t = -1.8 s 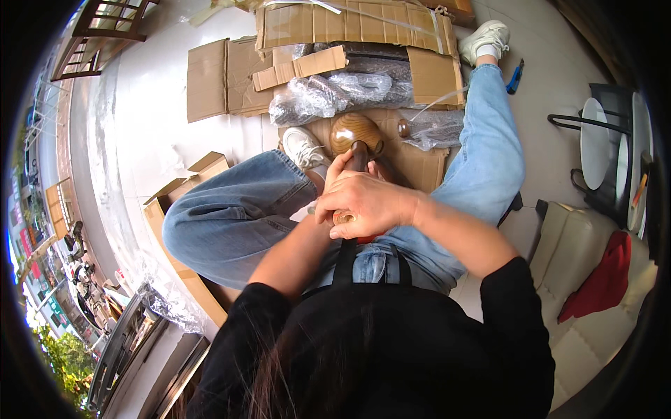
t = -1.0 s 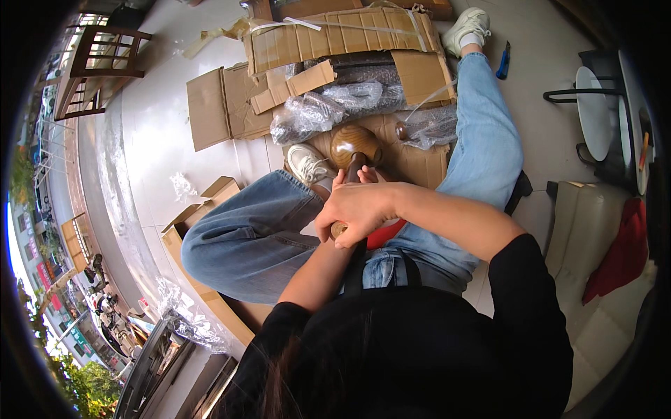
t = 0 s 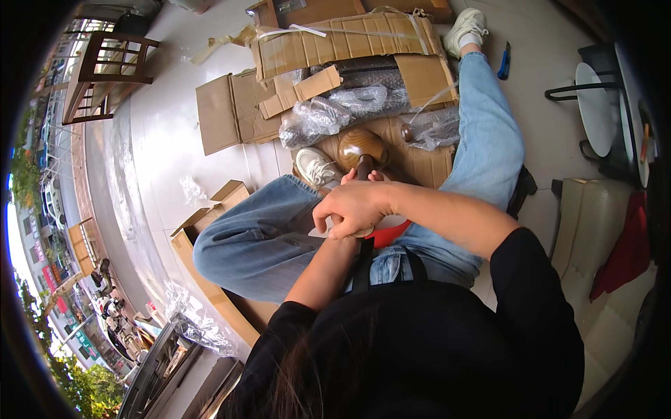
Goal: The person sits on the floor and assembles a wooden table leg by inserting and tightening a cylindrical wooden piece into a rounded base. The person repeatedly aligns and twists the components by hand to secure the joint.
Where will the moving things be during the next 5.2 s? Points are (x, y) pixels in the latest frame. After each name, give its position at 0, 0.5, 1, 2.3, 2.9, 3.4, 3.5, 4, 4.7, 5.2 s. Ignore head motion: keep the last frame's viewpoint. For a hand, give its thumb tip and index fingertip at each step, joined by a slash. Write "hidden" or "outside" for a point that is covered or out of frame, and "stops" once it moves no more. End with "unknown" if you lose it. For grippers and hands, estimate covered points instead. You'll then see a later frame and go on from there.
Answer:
left hand: (347, 169)/(359, 176) (358, 170)/(373, 180) (382, 158)/(391, 169) (357, 170)/(379, 178) (348, 175)/(372, 175) (367, 163)/(373, 178) (359, 167)/(368, 178) (386, 184)/(389, 188) (367, 168)/(384, 169) (383, 148)/(391, 155)
right hand: (336, 238)/(331, 228) (356, 239)/(345, 232) (361, 193)/(368, 192) (338, 226)/(327, 214) (361, 239)/(340, 242) (355, 232)/(348, 226) (361, 238)/(352, 236) (349, 217)/(349, 211) (378, 233)/(364, 222) (371, 198)/(369, 169)

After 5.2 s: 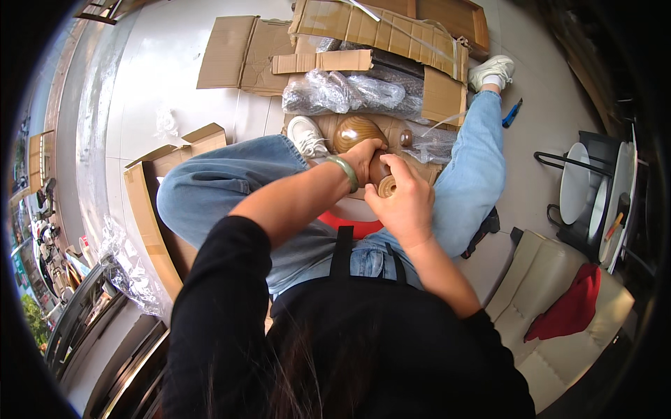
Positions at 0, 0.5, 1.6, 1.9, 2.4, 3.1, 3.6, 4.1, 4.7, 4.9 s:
wooden leg assembly with rounded ball base: (363, 140) (360, 147) (368, 144) (370, 148) (380, 146) (403, 139) (407, 133) (401, 139) stops
left hand: (384, 144)/(390, 153) (360, 141)/(377, 150) (375, 146)/(366, 158) (361, 146)/(371, 163) (368, 149)/(372, 166) (409, 188)/(424, 179) (412, 187)/(428, 179) (397, 189)/(404, 175) (396, 186)/(391, 165) (387, 193)/(405, 179)
right hand: (373, 185)/(383, 157) (372, 199)/(351, 186) (346, 197)/(363, 175) (357, 216)/(347, 197) (346, 198)/(358, 185) (372, 180)/(366, 162) (376, 169)/(392, 147) (361, 176)/(364, 158) (370, 184)/(365, 166) (364, 173)/(374, 157)

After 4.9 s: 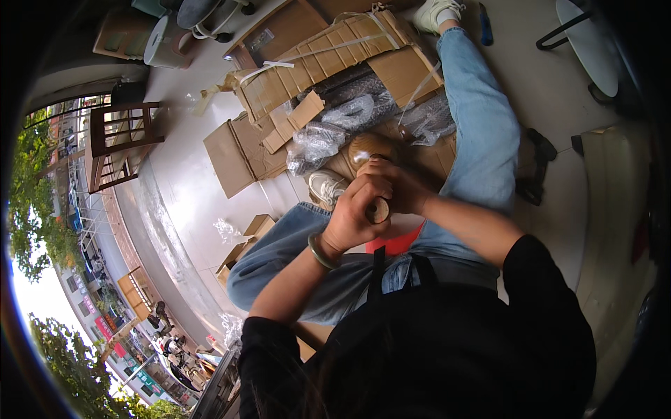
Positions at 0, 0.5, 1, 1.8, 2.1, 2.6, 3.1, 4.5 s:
wooden leg assembly with rounded ball base: (371, 156) (370, 159) (365, 154) (363, 159) (361, 161) (360, 161) (365, 160) (355, 162)
left hand: (385, 213)/(386, 195) (395, 200)/(367, 193) (398, 201)/(395, 183) (396, 203)/(384, 188) (387, 207)/(366, 196) (390, 209)/(372, 201) (389, 217)/(393, 203) (390, 201)/(368, 196)
right hand: (366, 202)/(363, 185) (384, 211)/(362, 198) (370, 198)/(368, 174) (371, 201)/(362, 182) (374, 207)/(358, 195) (377, 207)/(361, 193) (366, 202)/(367, 180) (376, 211)/(356, 198)

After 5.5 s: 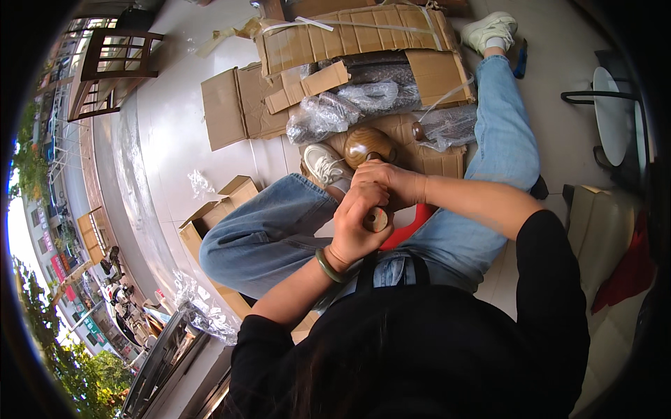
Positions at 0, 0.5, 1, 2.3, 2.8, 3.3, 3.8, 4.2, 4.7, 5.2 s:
wooden leg assembly with rounded ball base: (372, 155) (371, 154) (371, 152) (394, 143) (417, 137) (428, 135) (415, 133) (406, 138) (407, 135) (411, 136)
left hand: (390, 216)/(383, 201) (401, 202)/(388, 190) (394, 213)/(402, 198) (404, 206)/(404, 195) (418, 196)/(427, 185) (430, 193)/(446, 180) (447, 184)/(445, 157) (435, 186)/(437, 173) (429, 194)/(432, 184) (429, 193)/(435, 184)
right hand: (367, 209)/(358, 193) (377, 205)/(367, 186) (368, 194)/(368, 174) (377, 195)/(375, 175) (388, 184)/(393, 160) (398, 168)/(408, 149) (407, 167)/(411, 147) (412, 193)/(398, 170) (398, 187)/(395, 162) (397, 179)/(399, 158)

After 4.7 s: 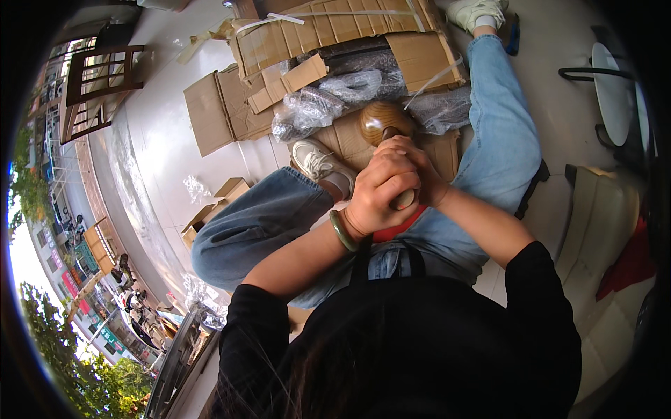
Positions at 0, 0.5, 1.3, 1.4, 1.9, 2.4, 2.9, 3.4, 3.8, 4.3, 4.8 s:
wooden leg assembly with rounded ball base: (388, 130) (393, 130) (396, 128) (397, 128) (400, 129) (389, 142) (376, 163) (373, 173) (372, 169) (324, 113) (317, 123)
left hand: (415, 191)/(417, 182) (415, 189)/(419, 182) (416, 188)/(422, 182) (417, 188)/(423, 181) (420, 189)/(428, 180) (408, 199)/(408, 184) (344, 186)/(348, 174) (360, 184)/(356, 172) (391, 165)/(390, 151) (340, 126)/(321, 112) (344, 141)/(343, 141)
right hand: (383, 184)/(379, 158) (382, 176)/(383, 153) (382, 174)/(383, 153) (385, 173)/(384, 152) (388, 172)/(388, 150) (410, 162)/(403, 152) (367, 156)/(360, 169) (377, 171)/(372, 190) (392, 188)/(369, 207) (401, 175)/(411, 136) (387, 243)/(387, 198)

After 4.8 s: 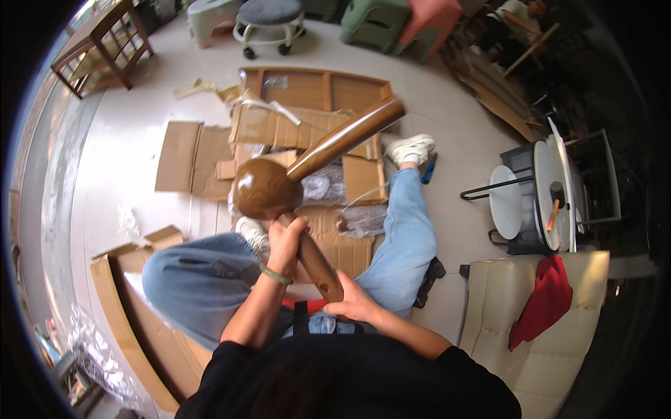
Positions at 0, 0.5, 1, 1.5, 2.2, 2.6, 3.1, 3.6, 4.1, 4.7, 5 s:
wooden leg assembly with rounded ball base: (288, 199) (308, 248) (300, 241) (314, 242) (321, 234) (321, 236) (315, 239) (315, 234) (323, 229) stops
left hand: (304, 218)/(301, 219) (310, 249)/(311, 252) (305, 246)/(306, 249) (317, 238)/(320, 249) (328, 227)/(336, 232) (332, 233)/(337, 240) (320, 238)/(327, 248) (306, 228)/(322, 231) (324, 219)/(347, 218) (332, 220)/(341, 222) (336, 219)/(344, 222)
right hand: (323, 304)/(325, 269) (342, 309)/(328, 305) (313, 322)/(307, 290) (321, 289)/(321, 272) (363, 266)/(361, 252) (348, 282)/(350, 268) (307, 270)/(312, 272) (319, 250)/(318, 242) (351, 244)/(355, 231) (358, 241)/(353, 221) (358, 242)/(361, 227)

